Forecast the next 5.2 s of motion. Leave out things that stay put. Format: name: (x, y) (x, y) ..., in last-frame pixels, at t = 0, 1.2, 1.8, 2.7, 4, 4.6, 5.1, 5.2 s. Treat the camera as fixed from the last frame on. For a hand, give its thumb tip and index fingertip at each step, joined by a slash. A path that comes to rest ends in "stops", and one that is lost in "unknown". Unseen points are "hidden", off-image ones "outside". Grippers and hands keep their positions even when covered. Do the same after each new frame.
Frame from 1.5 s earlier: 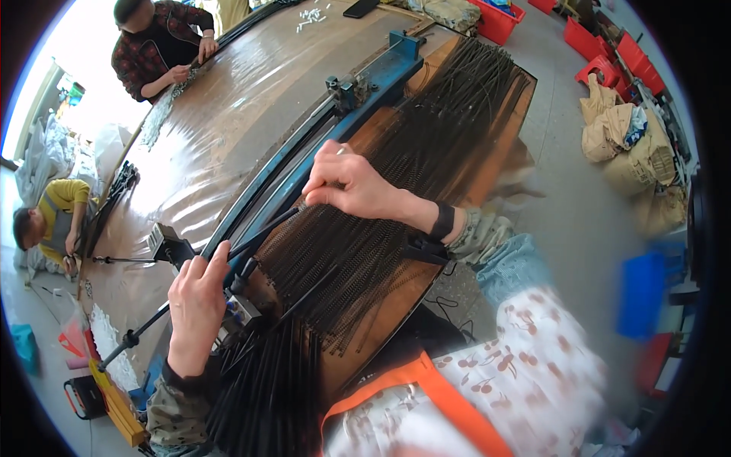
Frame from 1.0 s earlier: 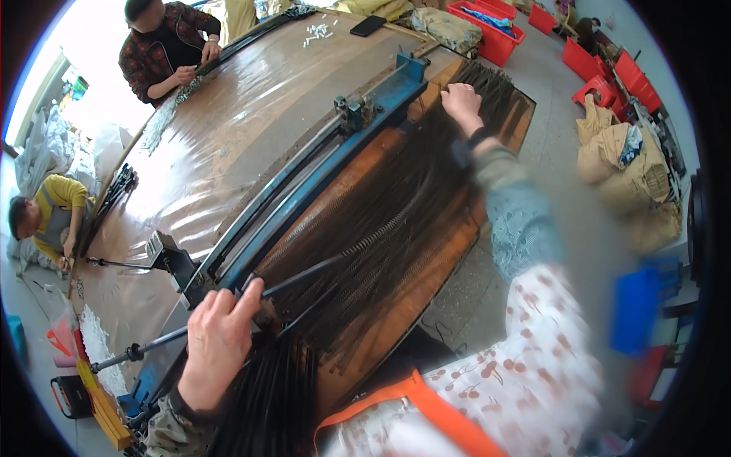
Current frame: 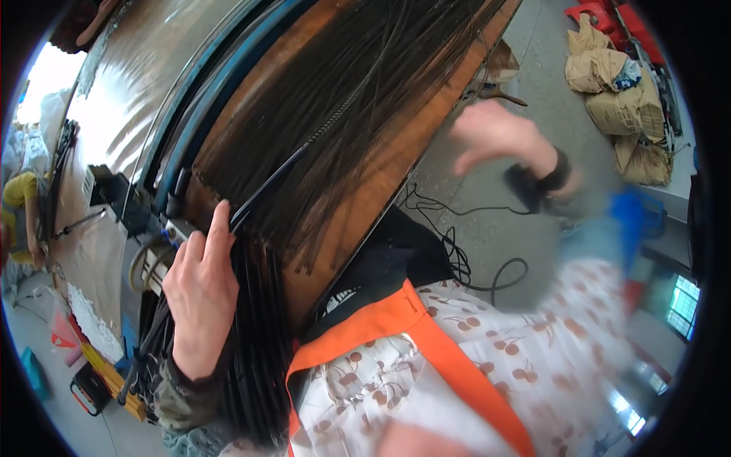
black tube shaft with collar: (196, 260) (217, 284) stops
black tube shaft with collar: hidden (272, 393) (284, 382) (201, 406) (91, 291) (71, 350) (108, 403) (113, 404)
long coil spring: (368, 78) (320, 149) hidden hidden hidden hidden hidden hidden
long coil spring: hidden hidden hidden (345, 164) (350, 60) (96, 152) (33, 179) (28, 219)
left hand: (222, 242)/(223, 202) (264, 302)/(259, 305) (274, 308)/(254, 295) (210, 366)/(201, 350) (135, 246)/(129, 222) (77, 332)/(69, 323) (105, 383)/(96, 378) (112, 384)/(103, 378)
right hand: (462, 168)/(472, 141) (323, 296)/(307, 296) (252, 201)/(209, 191) (247, 287)/(197, 287) (245, 128)/(221, 107) (222, 92)/(212, 84) (111, 228)/(109, 222) (111, 231)/(110, 226)

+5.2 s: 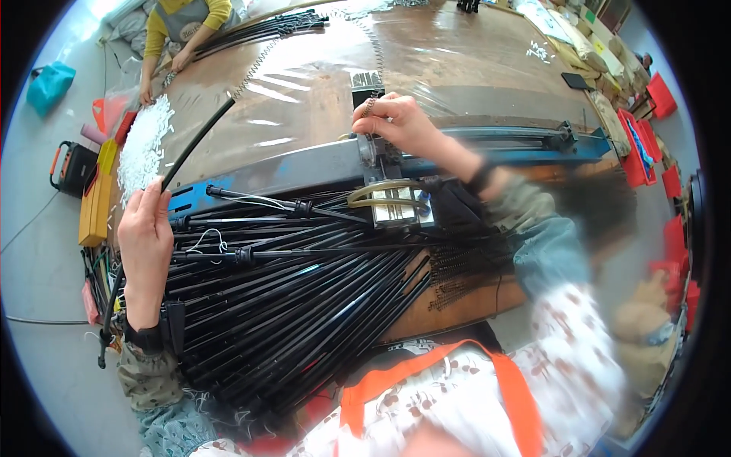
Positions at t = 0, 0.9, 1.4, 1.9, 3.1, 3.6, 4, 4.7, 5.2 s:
black tube shaft with collar: (151, 203) (252, 152) (265, 161) (276, 158) (251, 105) stops
black tube shaft with collar: (340, 215) (340, 215) (340, 215) (340, 215) (364, 232) (366, 155) (365, 146) (178, 112) (143, 199)
long coil spring: (343, 14) (451, 140) (458, 143) (449, 130) hidden hidden hidden hidden hidden
long coil spring: hidden hidden hidden hidden (555, 241) (575, 187) (579, 199) (457, 64) (360, 25)
left hand: (164, 192)/(161, 174) (328, 143)/(321, 142) (343, 145)/(332, 148) (337, 144)/(327, 146) (433, 278)/(455, 256) (447, 169)/(473, 148) (418, 156)/(449, 142) (230, 95)/(228, 81) (159, 188)/(159, 169)
right hand: (356, 125)/(355, 121) (536, 133)/(536, 132) (536, 133)/(536, 130) (496, 167)/(493, 154) (481, 252)/(489, 248) (528, 198)/(543, 165) (525, 177)/(527, 177) (501, 155)/(498, 148) (353, 134)/(354, 130)

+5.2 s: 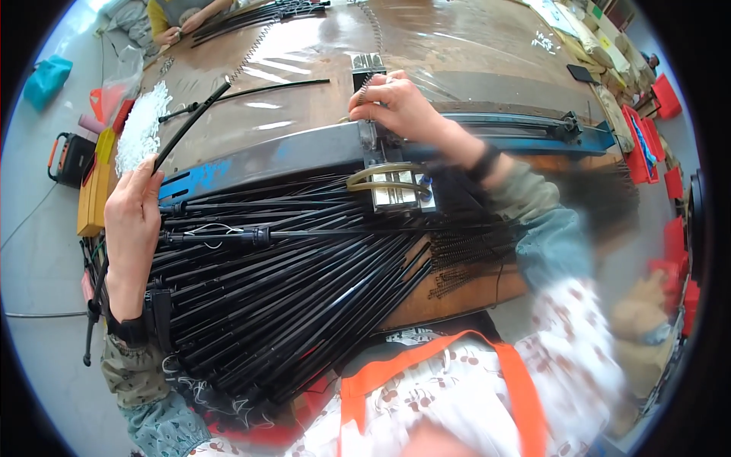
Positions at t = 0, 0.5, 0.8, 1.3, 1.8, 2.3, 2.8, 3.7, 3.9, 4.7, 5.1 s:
black tube shaft with collar: (314, 233) (314, 233) (314, 233) (314, 233) (314, 233) (314, 233) (320, 241) (318, 136) (308, 151) (147, 105) (139, 158)
black tube shaft with collar: (139, 185) (194, 163) (264, 138) (254, 151) (278, 147) (235, 112) hidden hidden hidden hidden hidden
long coil spring: hidden hidden hidden hidden hidden hidden (547, 224) (564, 183) (554, 184) (457, 63) (409, 8)
long coil spring: (360, 6) (415, 116) (461, 123) (446, 116) hidden hidden hidden hidden hidden hidden hidden
left hand: (154, 172)/(154, 154) (234, 148)/(238, 133) (333, 129)/(328, 123) (338, 134)/(327, 135) (336, 134)/(323, 137) (284, 114)/(280, 110) (421, 247)/(434, 226) (386, 149)/(410, 136) (368, 157)/(394, 144) (195, 83)/(196, 67) (158, 144)/(154, 125)
right hand: (352, 116)/(353, 112) (518, 115)/(515, 115) (551, 122)/(551, 119) (537, 136)/(534, 125) (463, 179)/(459, 164) (459, 230)/(461, 216) (465, 235)/(475, 221) (515, 171)/(513, 169) (496, 169)/(496, 165) (503, 141)/(500, 128) (361, 115)/(360, 109)

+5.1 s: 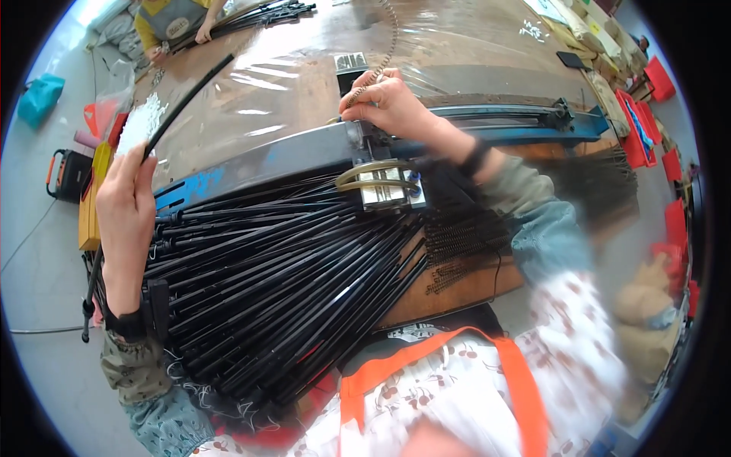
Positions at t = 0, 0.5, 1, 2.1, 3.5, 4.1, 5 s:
black tube shaft with collar: (131, 174) (146, 186) (246, 153) (277, 139) hidden hidden outside
black tube shaft with collar: hidden hidden hidden hidden (345, 347) (349, 351) (428, 131)
long coil spring: (383, 6) (369, 109) (440, 119) hidden hidden hidden hidden
left hand: (147, 160)/(142, 142) (178, 165)/(177, 150) (321, 138)/(308, 140) (314, 126)/(307, 128) (394, 312)/(397, 289) (411, 304)/(409, 297) (443, 143)/(462, 127)
right hand: (345, 116)/(343, 110) (459, 101)/(452, 101) (534, 112)/(535, 108) (439, 166)/(435, 153) (446, 244)/(438, 242) (444, 267)/(438, 263) (533, 165)/(539, 144)

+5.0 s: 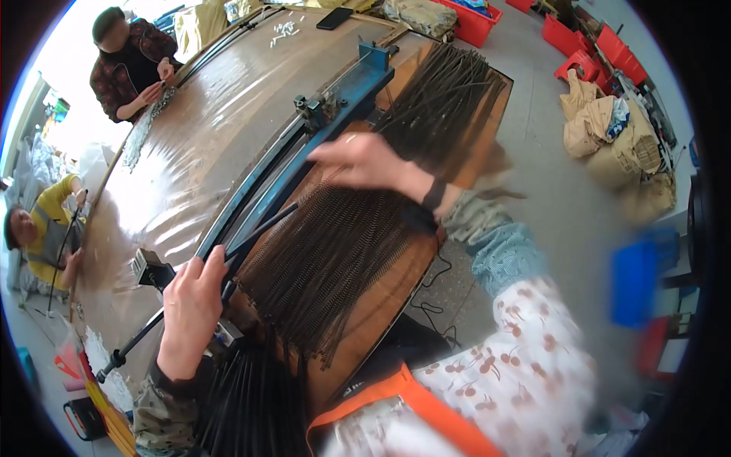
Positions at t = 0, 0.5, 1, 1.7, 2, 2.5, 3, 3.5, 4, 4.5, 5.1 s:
black tube shaft with collar: (192, 286) (180, 283) (151, 329) (111, 416) (131, 426) (133, 393) (145, 362) (149, 362) (149, 360) (160, 350) hidden
long coil spring: (371, 166) (367, 154) (323, 213) (113, 227) (100, 253) (181, 254) (224, 229) (229, 224) (203, 244) hidden hidden
left hand: (215, 275)/(214, 250) (196, 281)/(202, 250) (165, 327)/(167, 298) (108, 408)/(101, 402) (127, 416)/(120, 411) (141, 373)/(136, 367) (171, 314)/(170, 318) (174, 313)/(169, 311) (170, 311)/(170, 315) (171, 311)/(170, 316) (198, 380)/(192, 383)
right hand: (329, 182)/(315, 159) (307, 218)/(290, 176) (273, 235)/(254, 220) (156, 296)/(155, 292) (159, 312)/(159, 307) (269, 142)/(263, 144) (292, 128)/(291, 125) (295, 128)/(294, 124) (259, 226)/(243, 224) (255, 276)/(242, 277) (357, 330)/(326, 332)

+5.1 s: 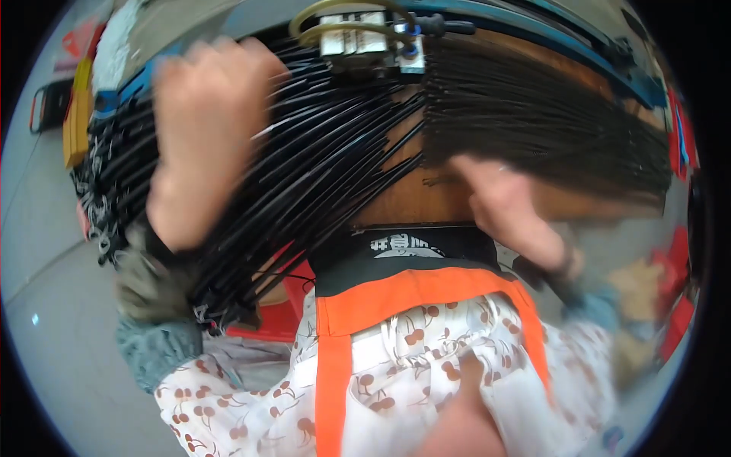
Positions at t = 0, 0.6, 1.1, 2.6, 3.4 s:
black tube shaft with collar: hidden (317, 248) (319, 234) (318, 224) outside
long coil spring: hidden hidden (537, 178) (539, 164) (606, 106)
left hand: (270, 75)/(257, 73) (362, 209)/(358, 204) (360, 198)/(352, 178) (383, 192)/(387, 181) outside
right hand: (480, 191)/(462, 164) (464, 152)/(463, 140) (439, 147)/(416, 118) (465, 143)/(442, 120) (549, 43)/(572, 22)

